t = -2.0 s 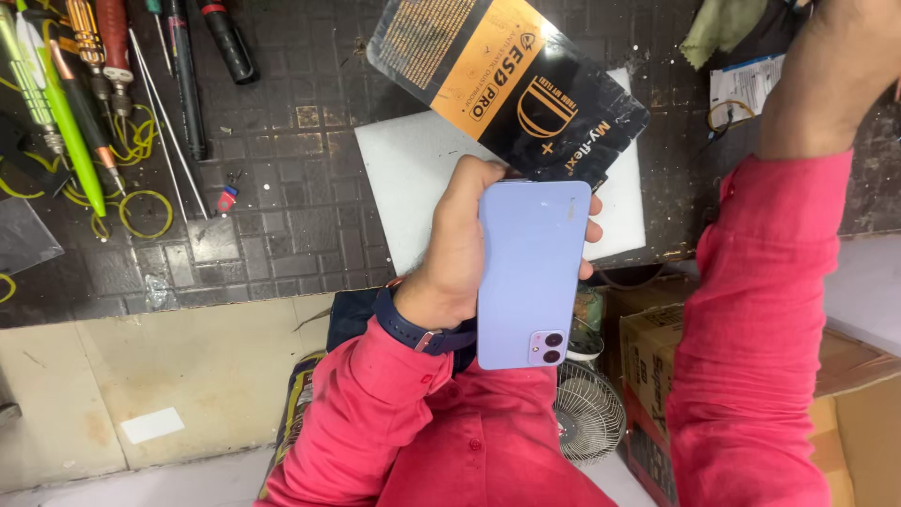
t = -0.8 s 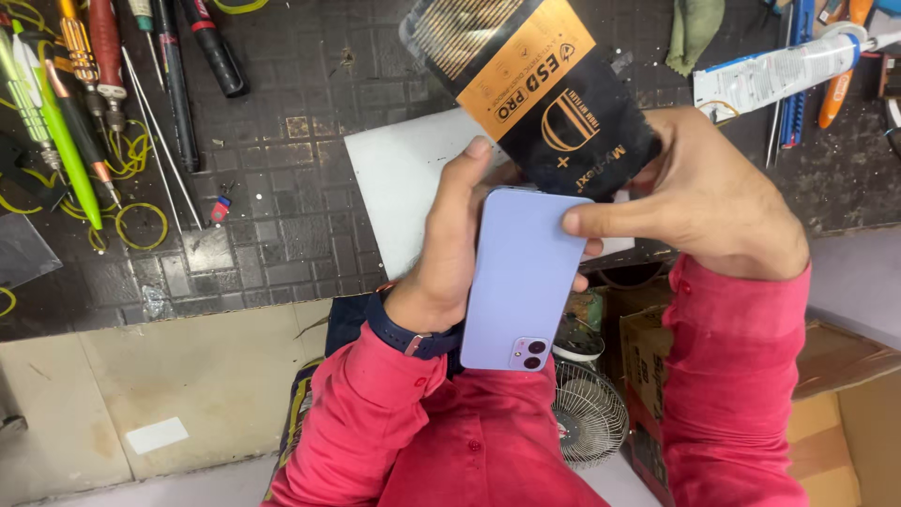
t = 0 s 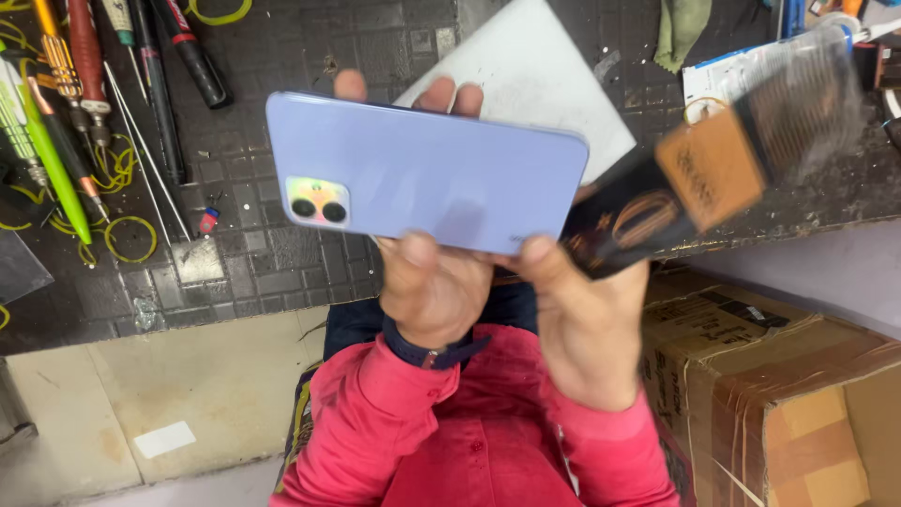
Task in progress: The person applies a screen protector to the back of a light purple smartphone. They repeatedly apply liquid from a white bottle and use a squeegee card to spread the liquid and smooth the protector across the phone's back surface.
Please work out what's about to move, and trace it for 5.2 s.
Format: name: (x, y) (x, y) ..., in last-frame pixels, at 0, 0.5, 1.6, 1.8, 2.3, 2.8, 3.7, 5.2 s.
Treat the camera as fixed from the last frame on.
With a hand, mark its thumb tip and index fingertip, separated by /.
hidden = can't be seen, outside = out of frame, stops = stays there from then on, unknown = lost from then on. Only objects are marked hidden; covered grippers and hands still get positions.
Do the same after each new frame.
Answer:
light purple smartphone: (427, 175) (412, 206) (417, 208) stops
black and orange plastic card: (711, 166) (649, 206) (676, 246) (659, 240) (665, 221) (667, 227) (653, 258) (629, 222)
left hand: (424, 252)/(359, 105) (353, 231)/(371, 149) (374, 227)/(383, 154) (372, 227)/(379, 144) (374, 225)/(385, 148) (372, 220)/(391, 145) (370, 227)/(383, 148) (380, 231)/(391, 156)
right hand: (535, 237)/(551, 189) (543, 261)/(530, 280) (541, 260)/(533, 273) (533, 265)/(526, 278) (540, 257)/(531, 269) (539, 259)/(530, 276) (524, 284)/(523, 283) (524, 280)/(525, 277)

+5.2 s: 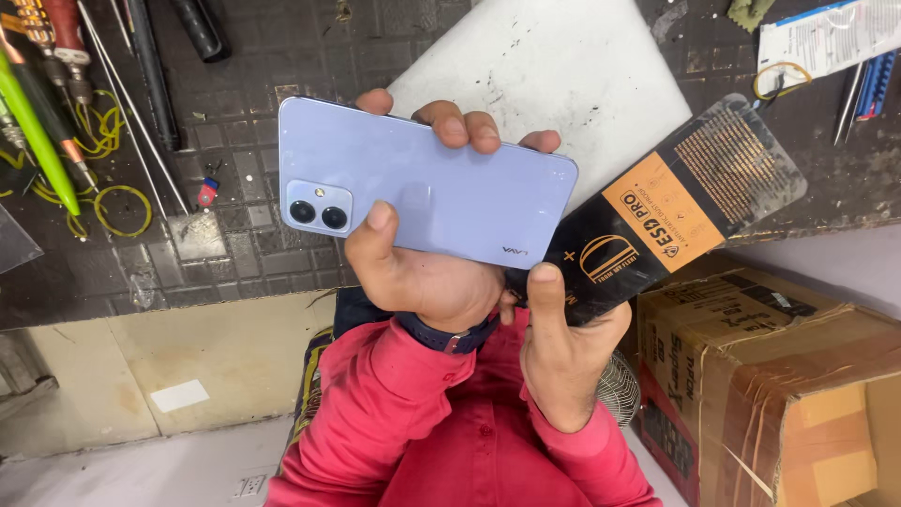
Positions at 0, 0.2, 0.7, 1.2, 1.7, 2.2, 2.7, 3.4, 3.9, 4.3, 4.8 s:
light purple smartphone: (427, 183) (427, 182) (585, 148) (561, 103) (585, 119) (624, 117) (628, 125) (640, 144) (638, 156) (644, 149) (638, 138)
black and orange plastic card: (664, 211) (678, 204) (881, 156) (831, 74) (823, 81) (900, 151) outside (884, 278) (853, 318) (840, 309) (812, 289)
white foam pad: (538, 110) (538, 110) (488, 124) (493, 138) (510, 127) stops
left hand: (378, 216)/(393, 127) (384, 211)/(397, 123) (353, 265)/(448, 92) (536, 196)/(459, 57) (591, 198)/(597, 117) (582, 181)/(657, 124) (633, 196)/(720, 165) (667, 198)/(683, 110) (650, 209)/(660, 127) (643, 198)/(671, 122) (669, 210)/(711, 128)
right hand: (538, 270)/(540, 267) (548, 258)/(559, 249) (777, 204)/(847, 171) (677, 122)/(789, 31) (701, 163)/(899, 39) (757, 200)/(879, 135) (716, 186)/(774, 185) (676, 184)/(727, 202) (658, 187)/(700, 213) (674, 190)/(686, 204) (651, 196)/(652, 196)

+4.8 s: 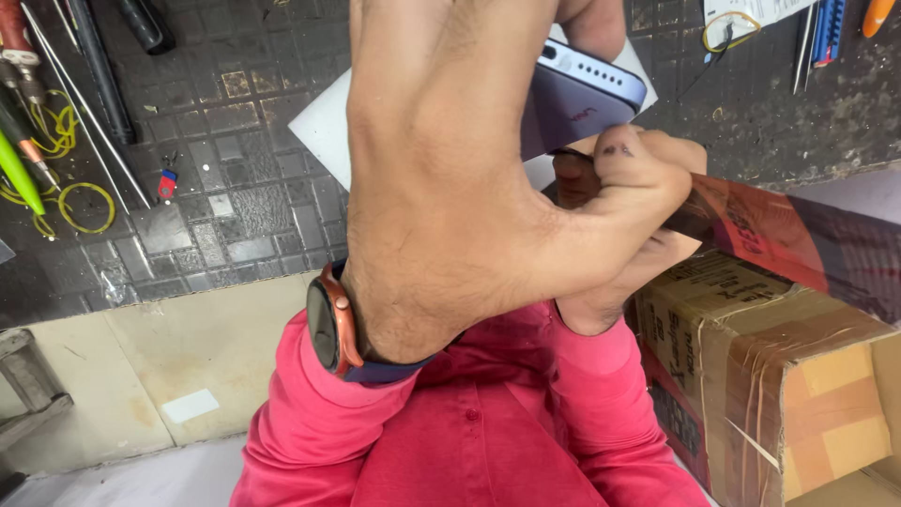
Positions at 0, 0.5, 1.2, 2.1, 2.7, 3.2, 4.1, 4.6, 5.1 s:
light purple smartphone: (574, 96) (578, 103) (591, 104) (447, 16) (411, 123) (434, 138) (437, 102) stops
black and orange plastic card: (767, 237) (749, 239) (737, 231) outside (597, 4) (609, 1) outside outside (600, 2)
white plastic bottle: hidden hidden hidden hidden outside outside (780, 23) (751, 19) (759, 43)
white foam pad: (472, 108) (472, 108) (472, 108) (449, 143) (448, 108) (447, 105) (437, 105) stops
left hand: (597, 159)/(610, 63) (577, 163)/(588, 76) (585, 169)/(592, 82) outside (414, 124)/(454, 19) (436, 131)/(485, 62) (433, 62)/(490, 18) (424, 61)/(488, 14) (430, 75)/(478, 6)
right hand: (606, 159)/(608, 160) (596, 178)/(608, 158) (564, 165)/(591, 160) (553, 138)/(625, 80) (759, 137)/(798, 89) outside (806, 77)/(735, 54) (829, 70)/(737, 37) (735, 89)/(810, 1)

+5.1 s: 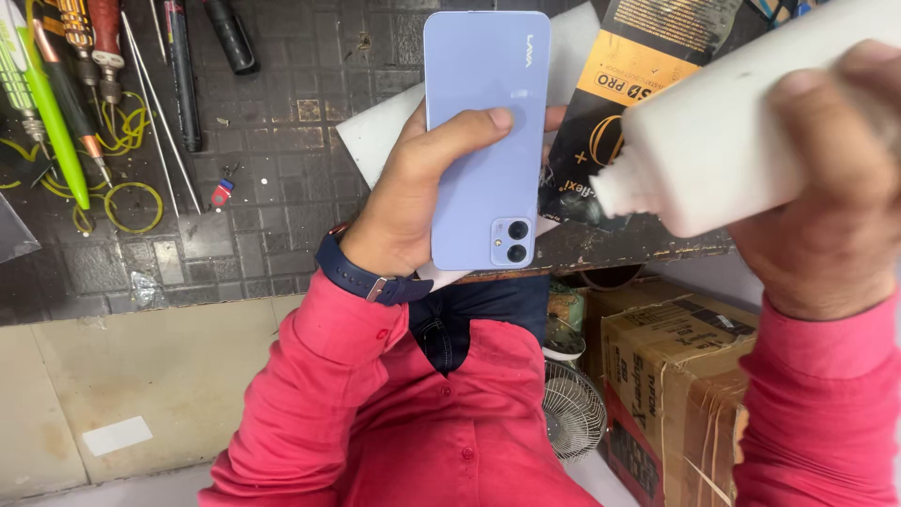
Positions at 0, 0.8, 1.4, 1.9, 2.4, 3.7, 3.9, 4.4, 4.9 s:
light purple smartphone: (486, 141) (487, 132) (488, 130) (487, 134) (489, 125) (486, 130) (495, 133) (491, 135) (472, 126)
black and orange plastic card: (636, 82) (634, 73) (627, 72) (636, 83) (649, 67) (662, 124) (658, 119) (665, 133) (664, 156)
white plastic bottle: (760, 127) (719, 133) (718, 134) (814, 20) hidden hidden hidden hidden hidden
white foam pad: (486, 146) (486, 146) (486, 146) (486, 146) (486, 146) (489, 123) stops
left hand: (497, 116)/(530, 68) (501, 121)/(526, 73) (500, 120)/(528, 70) (503, 115)/(530, 69) (493, 88)/(530, 65) (399, 46)/(535, 66) (408, 49)/(540, 78) (402, 54)/(535, 75) (376, 50)/(519, 60)
right hand: (720, 159)/(793, 104) (695, 136)/(700, 138) (694, 150)/(698, 125) (776, 72)/(830, 12) outside (551, 202)/(554, 200) (553, 191)/(560, 189) (551, 203)/(553, 202) (556, 219)/(556, 220)

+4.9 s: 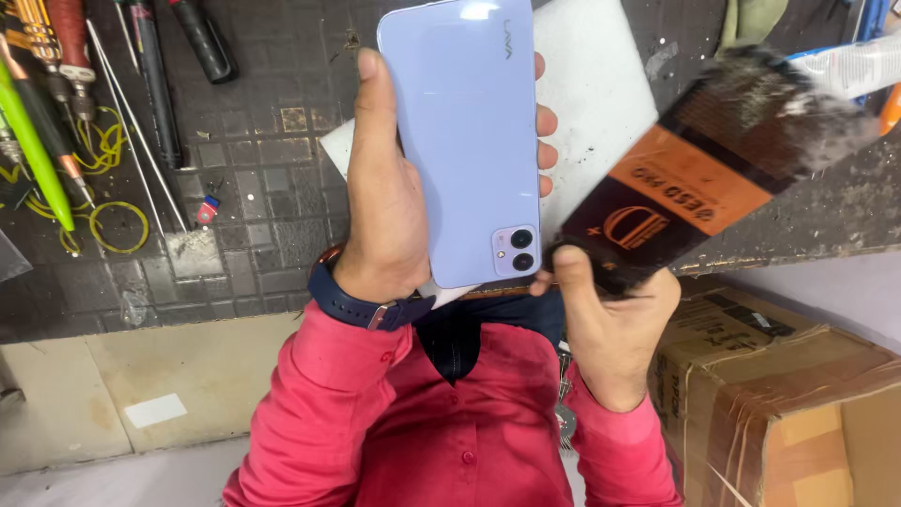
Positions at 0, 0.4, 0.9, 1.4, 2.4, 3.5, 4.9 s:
light purple smartphone: (469, 141) (471, 138) (494, 152) (515, 166) (506, 177) (517, 199) (516, 200)
black and orange plastic card: (700, 176) (728, 164) (781, 96) (807, 31) (717, 12) (521, 7) (640, 17)
left hand: (352, 56)/(529, 59) (353, 50)/(532, 71) (391, 53)/(556, 83) (428, 64)/(574, 91) (409, 83)/(564, 124) (454, 115)/(586, 168) (443, 87)/(586, 154)
right hand: (566, 240)/(567, 240) (594, 236)/(592, 236) (609, 181)/(630, 176) (663, 64)/(711, 46) (602, 150)/(622, 122) (608, 98)/(626, 48) (639, 142)/(630, 126)

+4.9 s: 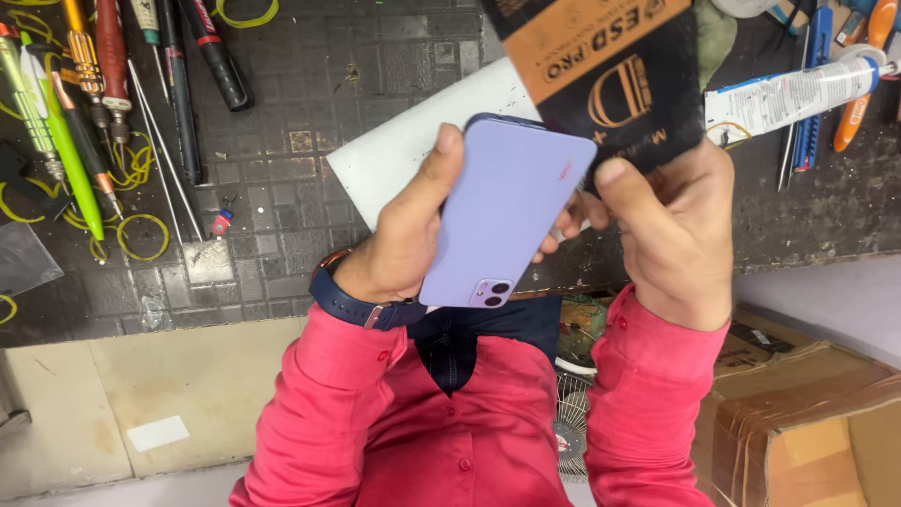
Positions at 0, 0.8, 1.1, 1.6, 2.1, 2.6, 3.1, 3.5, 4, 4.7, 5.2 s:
light purple smartphone: (504, 211) (505, 221) (504, 231) (504, 242) (530, 245) (550, 265) (549, 284) (556, 251) (502, 232) (515, 208) (562, 251)
black and orange plastic card: (598, 59) (683, 74) (618, 70) (583, 89) (751, 186) (770, 285) (775, 328) (779, 232) (666, 62) (834, 64) (858, 276)
white foam pad: (486, 169) (486, 169) (486, 169) (486, 169) (486, 169) (486, 169) (486, 169) (486, 169) (486, 169) (503, 185) (501, 193)
left hand: (439, 119)/(563, 172) (449, 129)/(564, 185) (459, 145)/(572, 196) (465, 179)/(559, 219) (472, 213)/(561, 266) (446, 241)/(580, 275) (453, 277)/(585, 289) (463, 233)/(575, 275) (432, 142)/(566, 192) (482, 148)/(544, 212) (479, 268)/(602, 216)
right hand: (607, 160)/(599, 147) (605, 167)/(614, 143) (594, 166)/(606, 129) (596, 197)/(621, 168) (634, 256)/(658, 230) (606, 301)/(640, 294) (603, 318)/(634, 307) (642, 269)/(661, 249) (739, 199)/(668, 139) (655, 280)/(632, 227) (641, 298)/(634, 245)

